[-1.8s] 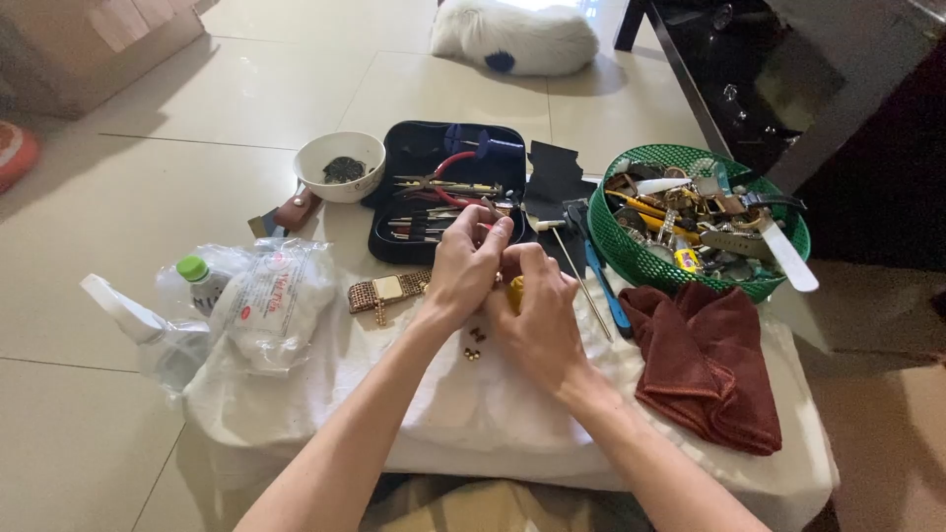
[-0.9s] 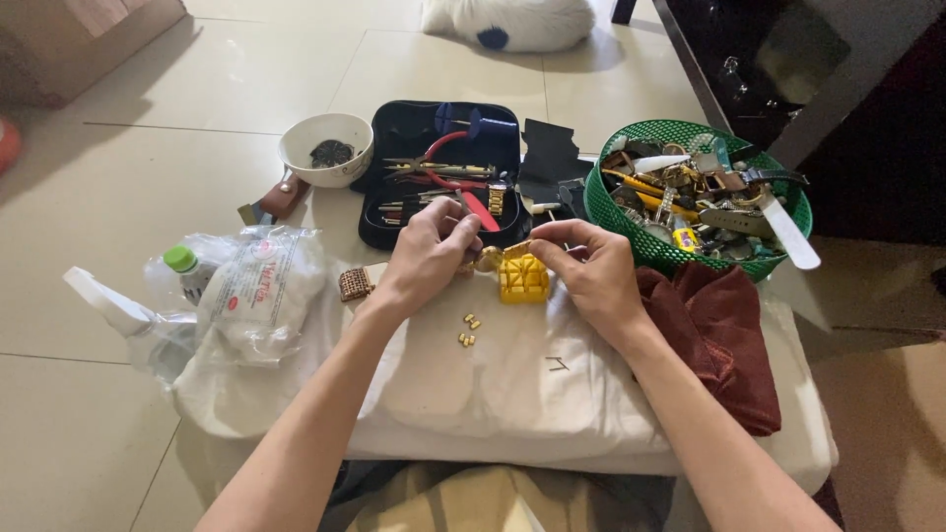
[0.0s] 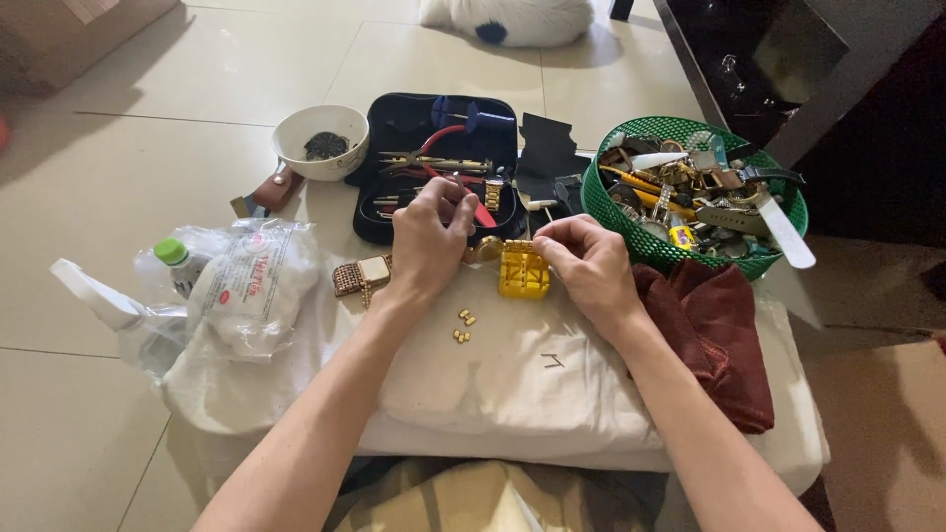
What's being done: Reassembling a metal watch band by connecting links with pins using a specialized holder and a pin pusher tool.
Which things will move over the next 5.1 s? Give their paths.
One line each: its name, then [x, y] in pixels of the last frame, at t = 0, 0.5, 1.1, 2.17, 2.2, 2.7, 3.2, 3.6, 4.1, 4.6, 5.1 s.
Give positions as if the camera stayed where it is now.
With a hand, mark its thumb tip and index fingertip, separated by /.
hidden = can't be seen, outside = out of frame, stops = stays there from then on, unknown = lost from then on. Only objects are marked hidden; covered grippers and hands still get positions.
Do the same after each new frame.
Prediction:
gold metal link watch: [492, 247] [494, 243] [492, 250] [511, 249] [510, 249] [511, 242] [509, 245] [510, 244] [514, 246] [510, 248] [497, 248]
left hand: [476, 200]/[475, 200] [477, 191]/[476, 188] [470, 206]/[466, 206] [501, 237]/[498, 230] [505, 241]/[504, 230] [503, 246]/[503, 237] [503, 245]/[506, 235] [505, 246]/[504, 238] [504, 249]/[501, 243] [500, 247]/[502, 239] [495, 246]/[494, 241]
right hand: [537, 245]/[533, 239] [537, 240]/[535, 241] [528, 250]/[527, 244] [525, 254]/[519, 240] [525, 254]/[519, 240] [528, 258]/[517, 242] [530, 258]/[515, 240] [530, 260]/[516, 248] [533, 260]/[520, 248] [531, 257]/[519, 247] [518, 267]/[511, 240]

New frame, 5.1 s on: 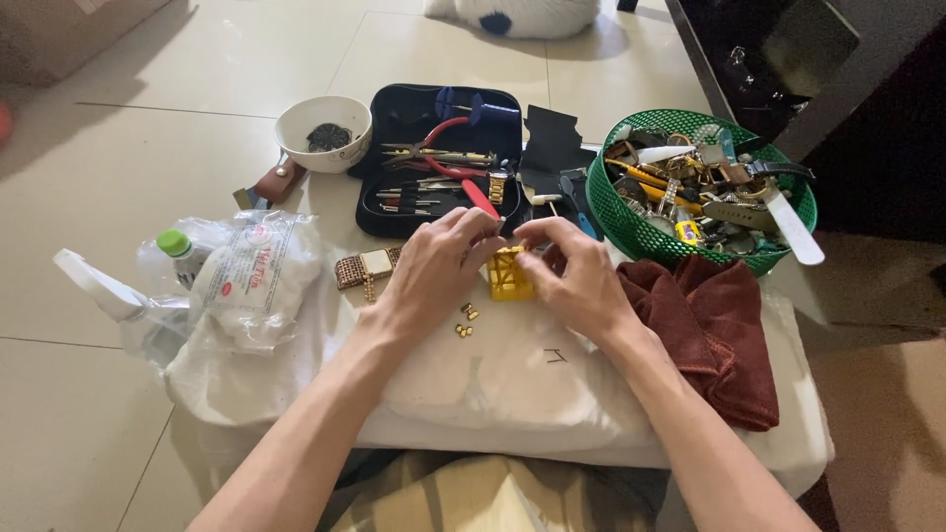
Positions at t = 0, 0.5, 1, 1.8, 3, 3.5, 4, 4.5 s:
gold metal link watch: [501, 241] [501, 231] [501, 220] [503, 237] [497, 245] stops
thin metal pin punch: hidden hidden hidden hidden [478, 177] [462, 168] [451, 171] [455, 173]
left hand: [499, 239]/[498, 234] [502, 241]/[498, 231] [504, 212]/[500, 211] [505, 208]/[507, 207] [484, 196]/[488, 194] [473, 184]/[480, 186] [458, 187]/[462, 187] [462, 186]/[462, 187]
right hand: [522, 260]/[515, 233] [496, 294]/[508, 245] [496, 295]/[506, 242] [515, 252]/[516, 236] [523, 245]/[521, 236] [523, 244]/[521, 243] [520, 248]/[516, 243] [531, 258]/[519, 245]

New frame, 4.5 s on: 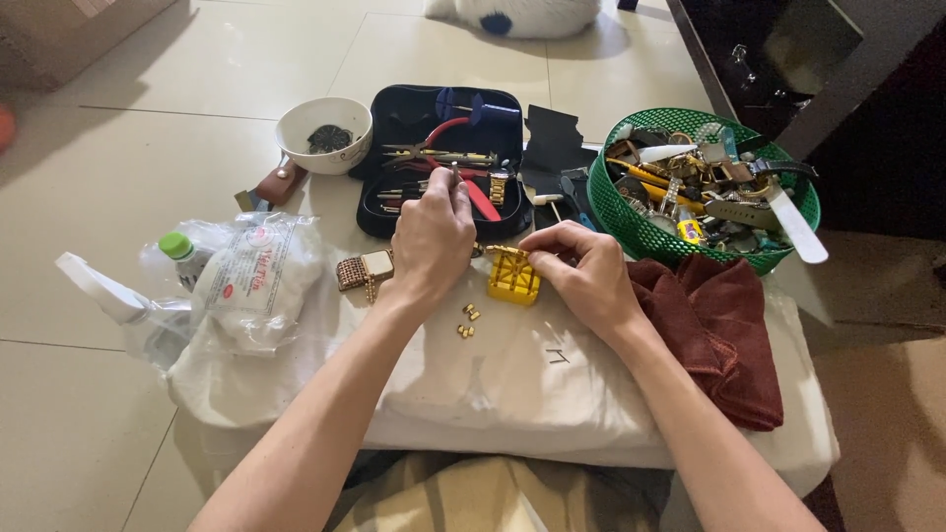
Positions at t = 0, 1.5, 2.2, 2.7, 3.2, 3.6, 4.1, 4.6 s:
thin metal pin punch: [455, 174] [480, 189] [479, 227] [467, 212] [454, 196] [443, 182] [471, 210] [462, 207]
left hand: [463, 187]/[463, 188] [486, 203]/[485, 202] [499, 212]/[493, 209] [508, 214]/[503, 209] [507, 205]/[508, 204] [451, 201]/[433, 134] [491, 264]/[494, 241] [488, 253]/[492, 241]
right hand: [532, 259]/[520, 246] [531, 273]/[516, 235] [516, 294]/[524, 228] [518, 293]/[523, 237] stops

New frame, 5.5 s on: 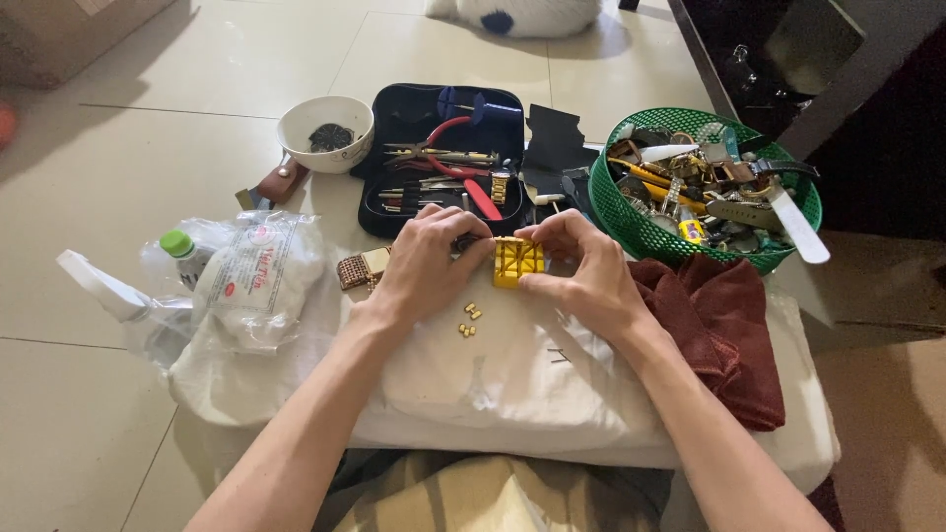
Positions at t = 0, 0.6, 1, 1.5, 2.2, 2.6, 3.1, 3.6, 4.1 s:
gold metal link watch: [489, 241] [492, 239] [493, 239] [507, 239] stops
thin metal pin punch: hidden hidden hidden hidden [468, 217] [480, 192] [521, 206] stops
small watchmaker's hammer: [551, 202] [551, 202] [551, 202] [551, 202] [551, 202] [572, 228] stops
left hand: [491, 245]/[490, 239] [493, 239]/[493, 237] [491, 242]/[493, 241] [499, 239]/[496, 240] [489, 207]/[513, 199] [486, 210]/[479, 185] [523, 227]/[528, 217] stops
right hand: [517, 289]/[529, 242] [515, 288]/[529, 242] [517, 283]/[521, 243] [529, 264]/[518, 240] [565, 236]/[559, 219] [574, 264]/[583, 256] [584, 261]/[584, 249] [580, 261]/[578, 256] [579, 259]/[576, 252]

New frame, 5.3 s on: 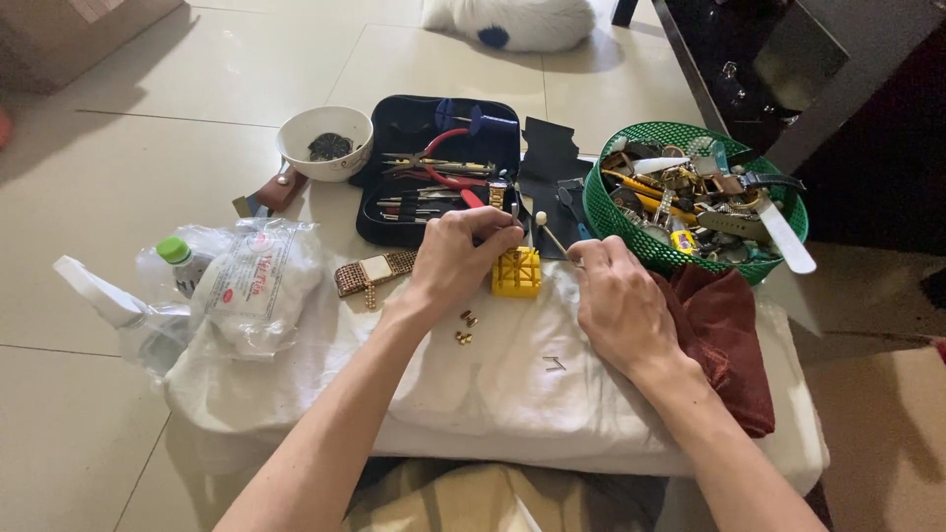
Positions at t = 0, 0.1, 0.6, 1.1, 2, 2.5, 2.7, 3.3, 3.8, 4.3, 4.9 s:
gold metal link watch: [510, 250] [510, 250] [510, 250] [510, 250] [510, 250] [510, 250] [510, 250] [510, 250] [510, 250] [491, 252] [497, 249]
small watchmaker's hammer: [560, 245] [557, 248] [555, 251] [554, 253] [554, 253] [554, 254] [555, 254] [555, 254] [556, 257] [534, 224] [534, 224]
left hand: [515, 232]/[520, 224] [515, 231]/[520, 223] [518, 234]/[520, 227] [515, 233]/[521, 227] [509, 235]/[514, 228] [510, 231]/[517, 227] [510, 229]/[517, 225] [511, 231]/[516, 227] [504, 210]/[501, 209] [466, 221]/[480, 212] [492, 251]/[495, 244]
right hand: [582, 275]/[574, 258] [578, 277]/[570, 258] [566, 279]/[574, 272] [568, 280]/[576, 275] [567, 279]/[576, 274] [566, 279]/[576, 275] [566, 280]/[575, 275] [567, 281]/[575, 275] [563, 279]/[568, 267] [522, 259]/[515, 245] [520, 259]/[519, 248]

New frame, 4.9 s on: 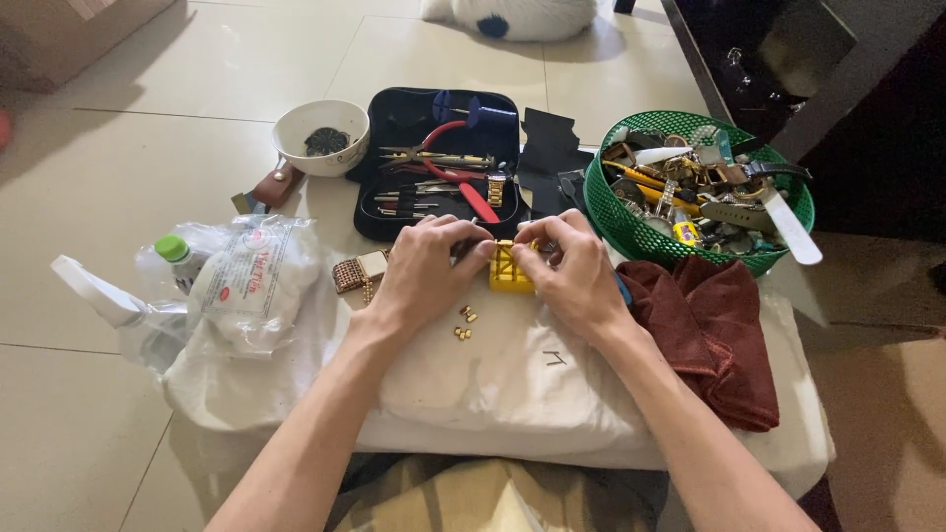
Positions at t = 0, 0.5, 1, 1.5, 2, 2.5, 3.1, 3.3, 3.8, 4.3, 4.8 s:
left hand: [490, 246]/[494, 238] [472, 221]/[471, 222] [490, 222]/[499, 226] [498, 231]/[509, 224] [488, 248]/[488, 232] [482, 249]/[484, 238] stops
right hand: [519, 254]/[518, 242] [509, 262]/[509, 241] [519, 255]/[516, 189] [510, 253]/[514, 224] [519, 245]/[517, 231] [514, 251]/[511, 239] [523, 260]/[515, 243] [526, 261]/[515, 245] [528, 256]/[511, 246] stops

